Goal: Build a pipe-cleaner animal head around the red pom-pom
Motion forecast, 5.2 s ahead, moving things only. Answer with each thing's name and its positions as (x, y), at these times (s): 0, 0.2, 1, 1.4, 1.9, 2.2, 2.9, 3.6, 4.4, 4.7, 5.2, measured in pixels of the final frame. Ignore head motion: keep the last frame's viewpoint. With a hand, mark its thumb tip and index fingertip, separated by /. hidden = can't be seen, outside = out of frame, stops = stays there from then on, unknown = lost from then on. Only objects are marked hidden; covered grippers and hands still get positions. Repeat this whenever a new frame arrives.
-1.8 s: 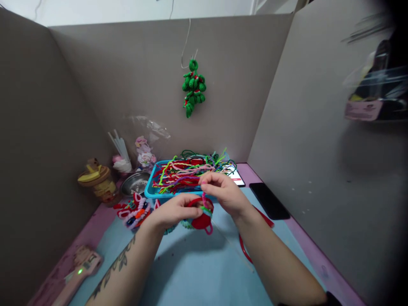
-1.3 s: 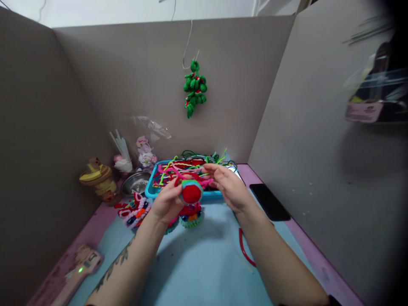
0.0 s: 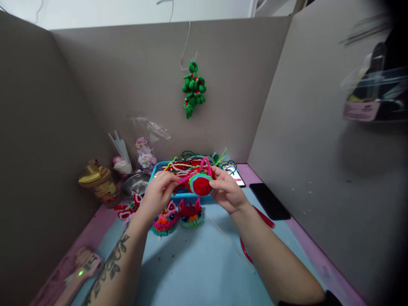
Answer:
red pom-pom head with teal, green and pink pipe cleaners: (201, 183) (202, 183) (192, 199) (194, 199) (194, 193) (197, 194) (192, 193) (192, 202) (204, 216) (201, 206) (197, 181)
left hand: (176, 181)/(178, 185) (176, 185)/(177, 190) (186, 188)/(186, 194) (184, 186)/(186, 192) (181, 184)/(184, 188) (183, 186)/(189, 185) (178, 186)/(186, 186) (174, 197)/(187, 201) (200, 198)/(197, 193) (197, 192)/(191, 187) (189, 180)/(192, 179)
right hand: (208, 183)/(205, 169) (209, 182)/(207, 170) (195, 196)/(191, 188) (198, 195)/(193, 186) (200, 191)/(195, 178) (204, 184)/(199, 176) (198, 198)/(194, 177) (197, 204)/(192, 184) (199, 202)/(196, 183) (201, 184)/(199, 175) (202, 178)/(200, 175)

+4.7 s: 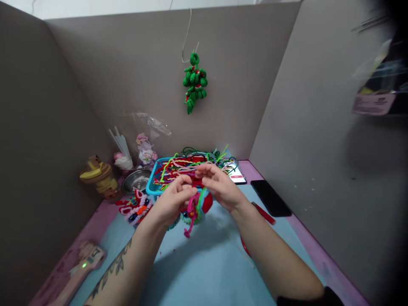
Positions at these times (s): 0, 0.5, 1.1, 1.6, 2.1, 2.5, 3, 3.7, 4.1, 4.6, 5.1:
red pom-pom head with teal, green and pink pipe cleaners: (201, 201) (197, 177) (187, 172) (190, 173) (187, 171) (186, 171) (189, 174) (190, 170) (191, 174) (196, 171) (195, 173)
left hand: (198, 188)/(192, 183) (189, 176)/(193, 175) (178, 175)/(180, 171) (182, 178)/(180, 175) (179, 177)/(180, 172) (177, 176)/(179, 172) (187, 179)/(181, 180) (197, 185)/(192, 177) (192, 189)/(186, 182) (192, 187)/(192, 187) (191, 186)/(193, 185)
right hand: (201, 180)/(200, 171) (202, 174)/(200, 171) (202, 179)/(201, 180) (199, 181)/(196, 183) (201, 180)/(198, 180) (202, 179)/(200, 183) (197, 188)/(188, 189) (198, 182)/(197, 183) (195, 186)/(195, 190) (202, 183)/(207, 186) (196, 185)/(191, 186)

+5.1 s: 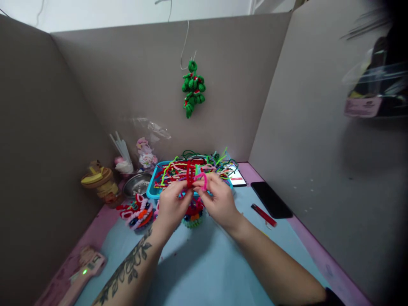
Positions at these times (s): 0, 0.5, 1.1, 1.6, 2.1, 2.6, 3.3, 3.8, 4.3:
red pom-pom head with teal, green and pink pipe cleaners: (196, 176) (192, 174) (184, 171) (190, 175) (189, 177) stops
left hand: (191, 190)/(194, 188) (188, 187)/(190, 186) (185, 184)/(185, 185) (187, 190)/(193, 185) (187, 182)/(186, 182) (185, 181)/(187, 178) (190, 182)/(188, 183) stops
right hand: (196, 188)/(192, 189) (223, 168)/(222, 175) (199, 189)/(196, 196) (191, 186)/(196, 193) (197, 192)/(193, 197) (201, 184)/(201, 188) stops

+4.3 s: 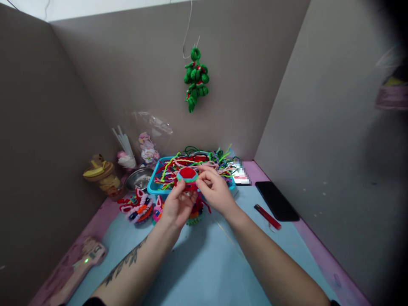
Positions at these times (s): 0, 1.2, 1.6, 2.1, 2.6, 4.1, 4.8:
left hand: (186, 180)/(186, 180) (193, 182)/(186, 168) (193, 184)/(185, 167) (189, 183)/(183, 168) (190, 181)/(185, 170) (191, 184)/(186, 178) (193, 183)/(187, 177)

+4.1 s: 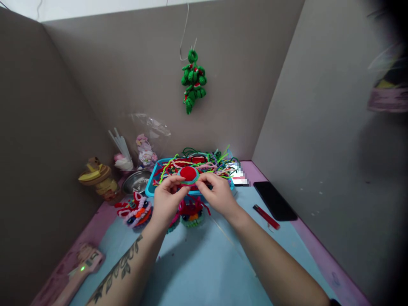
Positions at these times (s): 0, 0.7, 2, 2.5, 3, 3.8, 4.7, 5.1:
red pom-pom head with teal, green and pink pipe cleaners: (189, 176) (189, 175) (165, 165) (111, 157) (149, 161) (176, 170) (173, 169) (178, 170)
left hand: (190, 186)/(185, 180) (192, 185)/(186, 179) (162, 176)/(151, 170) (117, 167)/(101, 165) (145, 169)/(135, 165) (174, 182)/(166, 176) (172, 182)/(168, 179) (177, 181)/(172, 177)
right hand: (199, 182)/(198, 187) (199, 181)/(198, 186) (186, 201)/(183, 191) (212, 180)/(209, 181) (205, 178)/(203, 178) (215, 179)/(207, 171) (226, 166)/(224, 166) (219, 171)/(220, 172)

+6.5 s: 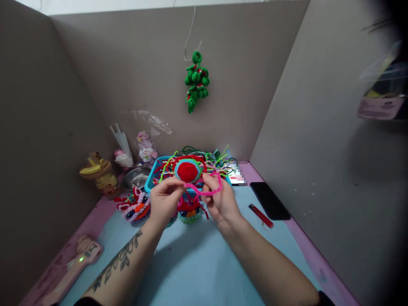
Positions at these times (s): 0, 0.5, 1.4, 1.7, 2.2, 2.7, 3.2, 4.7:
left hand: (186, 186)/(185, 186) (190, 183)/(184, 182) (176, 186)/(172, 183) (175, 183)/(172, 179) (179, 180)/(178, 173) (187, 180)/(185, 173) (189, 182)/(187, 174) (189, 184)/(182, 174)
right hand: (202, 173)/(209, 186) (205, 172)/(211, 174) (191, 189)/(187, 190) (192, 186)/(191, 182) (203, 177)/(202, 178) (199, 180)/(200, 179) (195, 192)/(183, 189) (203, 178)/(200, 181)

